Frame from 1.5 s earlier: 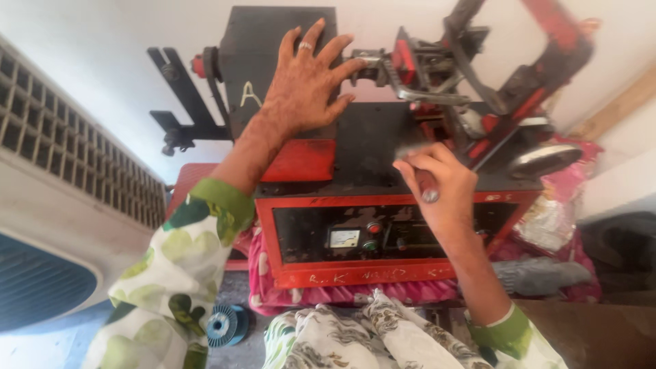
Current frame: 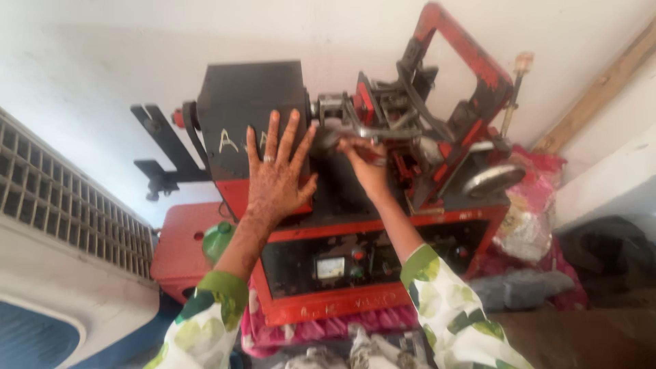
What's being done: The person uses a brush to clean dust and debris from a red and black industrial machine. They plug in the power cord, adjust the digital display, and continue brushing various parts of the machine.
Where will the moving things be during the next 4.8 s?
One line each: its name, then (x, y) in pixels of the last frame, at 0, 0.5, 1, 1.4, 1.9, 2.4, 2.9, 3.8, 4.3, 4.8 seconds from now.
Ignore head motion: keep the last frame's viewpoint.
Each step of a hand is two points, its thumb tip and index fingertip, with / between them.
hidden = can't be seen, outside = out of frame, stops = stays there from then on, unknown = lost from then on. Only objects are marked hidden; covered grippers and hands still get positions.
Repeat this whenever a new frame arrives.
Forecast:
paintbrush with dark red handle: (354, 145) (354, 146) (352, 173) (396, 204) (535, 220) (595, 190) (469, 87) (501, 70) (556, 135) (556, 140)
left hand: (315, 178)/(312, 127) (315, 178)/(314, 126) (314, 178)/(311, 129) (347, 162)/(334, 116) (351, 156)/(326, 108) (355, 155)/(319, 121) (349, 140)/(312, 113) (361, 153)/(330, 107) (477, 167)/(494, 133) (510, 137)/(507, 106)
right hand: (343, 150)/(339, 145) (342, 137)/(343, 129) (346, 161)/(348, 162) (387, 206)/(385, 205) (527, 207)/(517, 207) (602, 171)/(592, 179) (459, 72)/(470, 82) (501, 60)/(496, 68) (553, 103)/(556, 112) (554, 119)/(546, 129)

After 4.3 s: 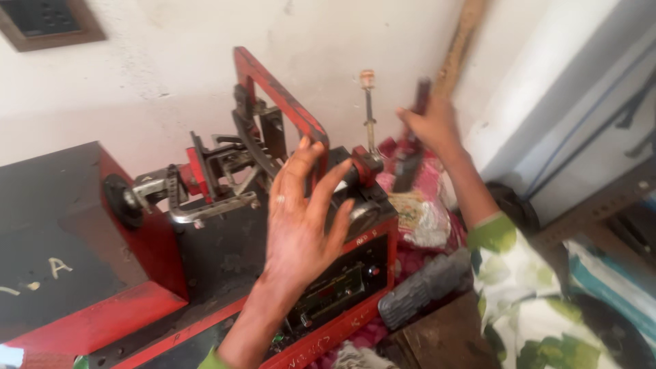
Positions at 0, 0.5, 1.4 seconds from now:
paintbrush with dark red handle: (413, 137) (414, 143) (424, 209)
left hand: (341, 204)/(341, 168) (362, 164)/(349, 135) (356, 184)/(347, 160)
right hand: (401, 109)/(407, 117) (406, 124)/(404, 134) (420, 195)/(416, 198)

